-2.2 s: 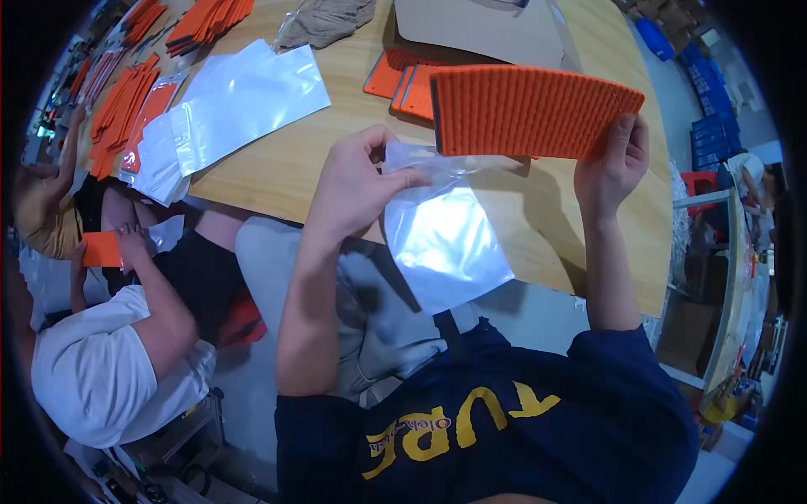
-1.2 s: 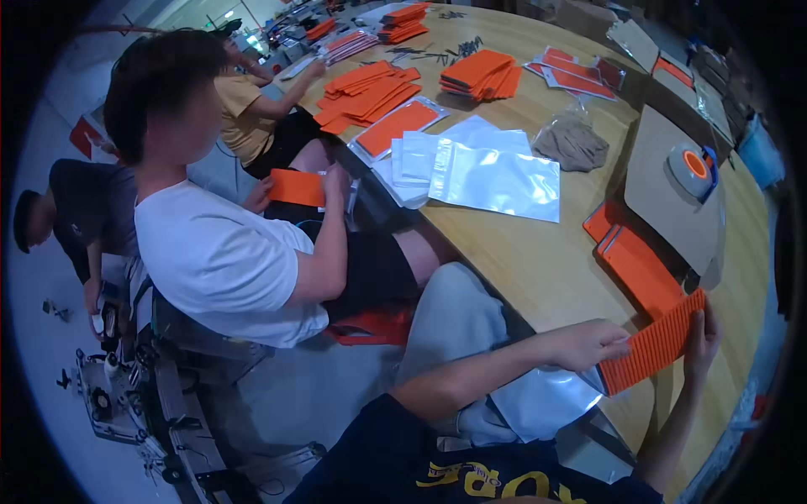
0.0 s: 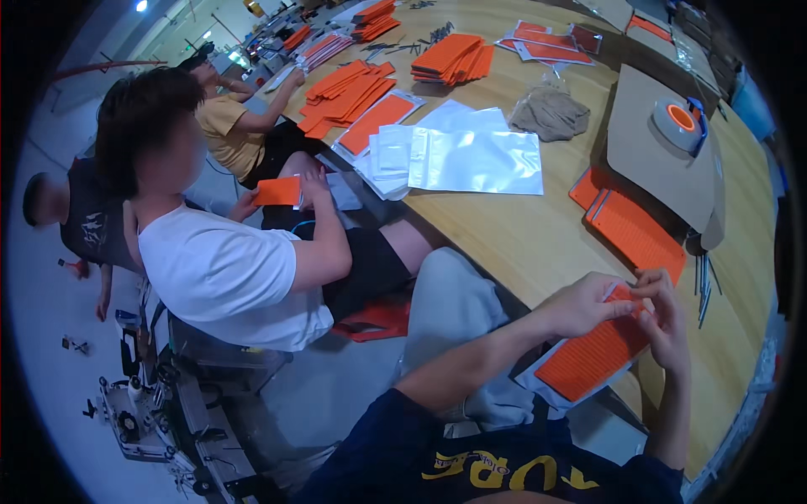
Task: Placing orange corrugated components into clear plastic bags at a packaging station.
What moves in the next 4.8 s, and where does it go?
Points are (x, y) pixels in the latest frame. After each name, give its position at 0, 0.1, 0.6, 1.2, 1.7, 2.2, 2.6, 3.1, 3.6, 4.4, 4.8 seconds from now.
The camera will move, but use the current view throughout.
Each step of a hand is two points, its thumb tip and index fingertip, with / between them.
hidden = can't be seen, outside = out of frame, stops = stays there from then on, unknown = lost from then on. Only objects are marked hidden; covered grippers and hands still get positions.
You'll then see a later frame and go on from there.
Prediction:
orange corrugated pad: (593, 350) (585, 353) (577, 348) (581, 351) (577, 352) (575, 351) (564, 355) (566, 351) (540, 207) hidden hidden
clear plastic bag: (584, 353) (583, 351) (583, 338) (586, 341) (581, 344) (578, 344) (568, 350) (569, 346) (541, 199) hidden hidden
left hand: (631, 307)/(629, 306) (629, 306)/(626, 307) (609, 287)/(594, 295) (615, 289)/(601, 296) (617, 307)/(614, 304) (618, 288)/(622, 263) (611, 313)/(625, 283) (537, 302)/(536, 266) (412, 433)/(407, 415) (405, 439)/(410, 437) (329, 479)/(335, 473)
right hand: (633, 314)/(632, 298) (626, 321)/(626, 306) (624, 311)/(627, 309) (628, 306)/(628, 313) (625, 309)/(627, 315) (629, 314)/(632, 325) (616, 321)/(622, 330) (619, 324)/(624, 338) (585, 125)/(584, 142) (529, 268)/(528, 267) (534, 264)/(529, 264)

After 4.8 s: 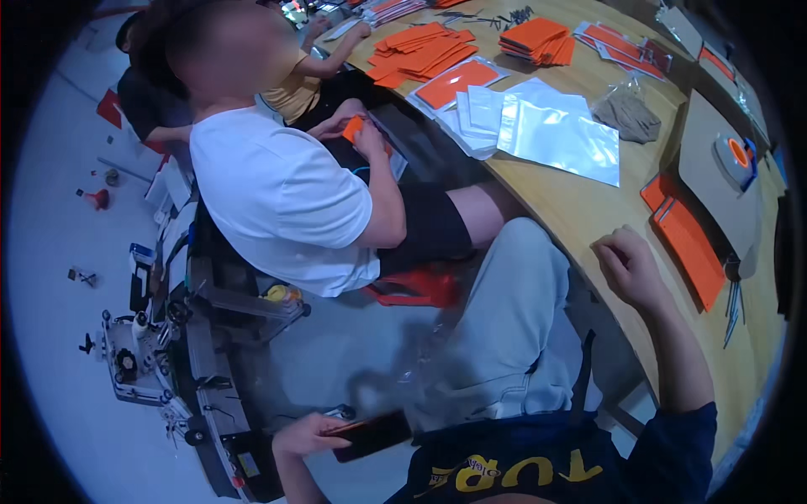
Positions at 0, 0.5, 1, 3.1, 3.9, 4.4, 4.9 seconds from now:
smartphone: (371, 435) (385, 259) (428, 245) (462, 264) (471, 268) (474, 269) (463, 271)
left hand: (348, 446)/(355, 440) (411, 307)/(389, 232) (451, 302)/(425, 221) (460, 277)/(458, 229) (436, 259)/(480, 234) (443, 260)/(483, 236) (423, 258)/(466, 233)

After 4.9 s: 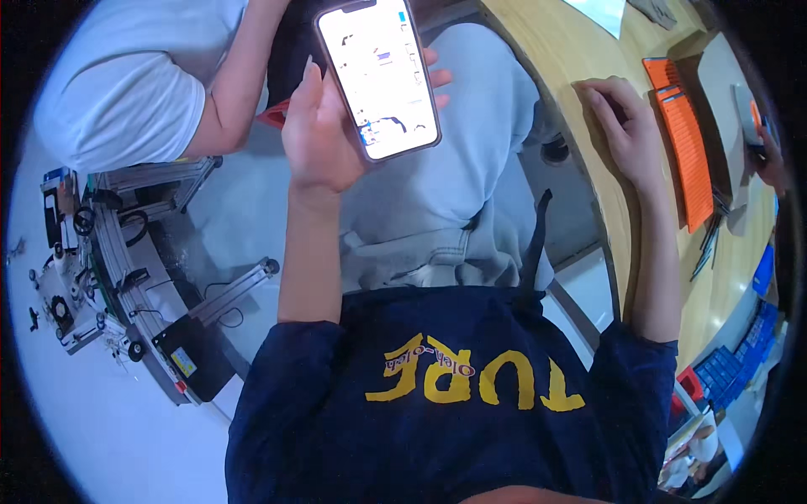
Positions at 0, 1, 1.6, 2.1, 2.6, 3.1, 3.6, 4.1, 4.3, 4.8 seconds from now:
smartphone: (378, 78) (301, 212) (319, 251) (331, 276) hidden hidden hidden hidden hidden hidden
orange corrugated pad: (687, 160) (687, 160) (687, 160) (687, 160) (687, 160) (672, 129) (653, 143) (634, 138) (631, 147) (620, 143)
clear plastic bag: (599, 11) (599, 11) (599, 11) (599, 11) (599, 11) (599, 11) outside (580, 6) (607, 6) (632, 19)
left hand: (315, 58)/(388, 28) (280, 194)/(269, 167) (357, 277)/(352, 243) (339, 273)/(334, 244) (354, 261)/(348, 227) (296, 158)/(287, 116) outside outside outside outside

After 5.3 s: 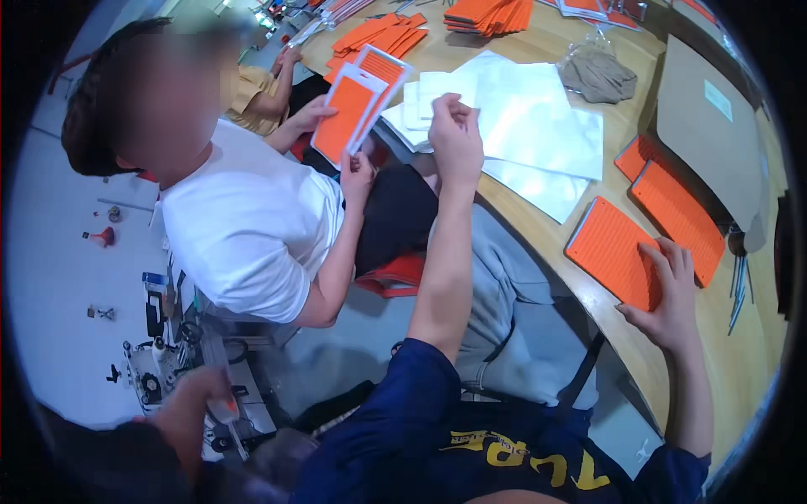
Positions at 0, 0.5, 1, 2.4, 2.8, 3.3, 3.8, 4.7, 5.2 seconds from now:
orange corrugated pad: (615, 252) (619, 254) (621, 258) hidden (683, 220) (687, 220) (718, 221) (689, 274) (681, 293)
clear plastic bag: (530, 132) (547, 136) (512, 111) (657, 214) (598, 193) (576, 267) (597, 280) (601, 322) (603, 351)
left hand: (468, 106)/(465, 104) (488, 124)/(469, 106) (438, 108)/(429, 105) (613, 187)/(615, 168) (575, 161)/(578, 159) (579, 167)/(582, 168) (619, 242)/(613, 241) (649, 272)/(644, 285) (663, 273)/(660, 297)
right hand: (614, 308)/(644, 247) (617, 310)/(643, 250) (618, 312)/(642, 251) (654, 235)/(668, 171) (677, 256)/(707, 213) (704, 259)/(730, 232) (757, 267)/(756, 244) (745, 260)/(742, 238) (732, 255)/(727, 232)

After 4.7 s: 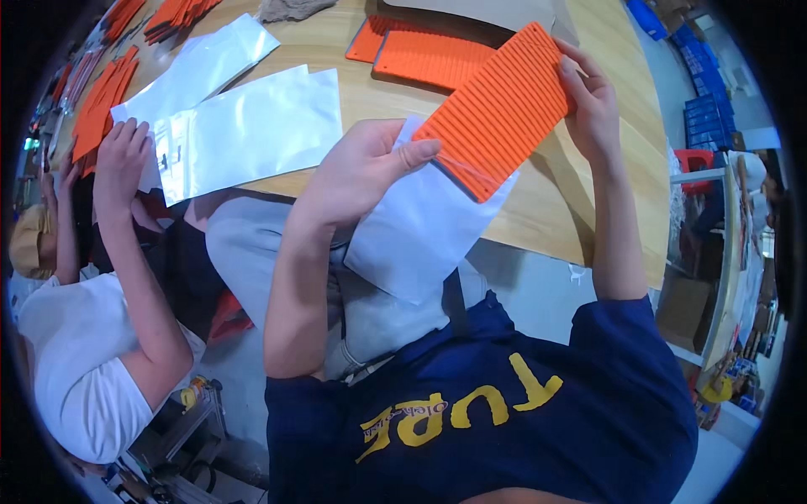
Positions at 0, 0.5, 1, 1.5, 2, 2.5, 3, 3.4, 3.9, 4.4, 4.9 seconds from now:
orange corrugated pad: (498, 112) (500, 134) (497, 142) (466, 193) (450, 226) (443, 222) (451, 204) (449, 207) (447, 216) (445, 214) (437, 213)
clear plastic bag: (422, 220) (448, 245) (477, 230) (463, 220) (456, 214) (446, 211) (455, 191) (452, 193) (451, 204) (445, 202) (435, 202)
left hand: (438, 136)/(445, 153) (460, 127)/(476, 152) (481, 163)/(474, 157) (474, 141)/(469, 130) (463, 134)/(456, 116) (461, 124)/(454, 105) (448, 112)/(426, 133) (454, 120)/(436, 133) (459, 149)/(455, 148) (426, 135)/(419, 147) (397, 175)/(392, 173)
right hand: (564, 64)/(547, 47) (542, 67)/(523, 51) (536, 68)/(526, 58) (485, 158)/(484, 114) (479, 181)/(475, 163) (478, 162)/(474, 147) (505, 140)/(498, 128) (501, 137)/(500, 125) (482, 150)/(485, 158) (484, 144)/(480, 156) (428, 160)/(457, 170)

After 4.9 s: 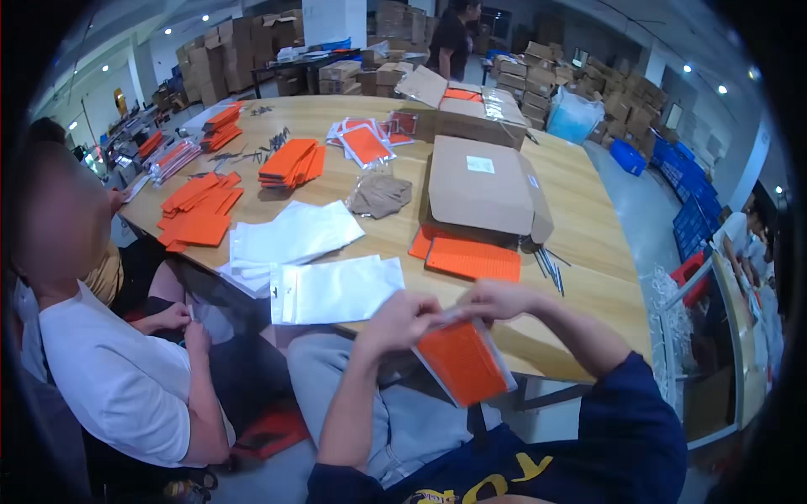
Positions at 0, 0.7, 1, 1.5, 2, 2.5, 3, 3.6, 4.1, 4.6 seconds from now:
orange corrugated pad: (462, 362) (355, 144) stops
clear plastic bag: (460, 355) (353, 145) stops
orange corrugated pad: (474, 258) (474, 258) (474, 258) (474, 258) (456, 252) (477, 252) (490, 262) (505, 260) (539, 252) (490, 278)
clear plastic bag: (332, 291) (372, 281) (417, 262) (416, 286) (367, 252) (403, 282) (427, 284) (420, 297) (451, 302) (405, 282)
left hand: (441, 324)/(437, 324) (358, 279)/(356, 254) (412, 277)/(412, 242) (395, 284)/(396, 265) (344, 262)/(340, 253) (372, 266)/(372, 274) (376, 275)/(379, 269) (374, 278)/(374, 262) (422, 288)/(426, 280) (378, 259)/(380, 256)
right hand: (459, 316)/(475, 323) (414, 299)/(408, 283) (416, 276)/(418, 251) (436, 265)/(432, 245) (450, 263)/(457, 231) (475, 275)/(488, 231) (506, 297)/(514, 246) (539, 254)/(549, 225) (554, 249)/(542, 243) (531, 256)/(520, 255)

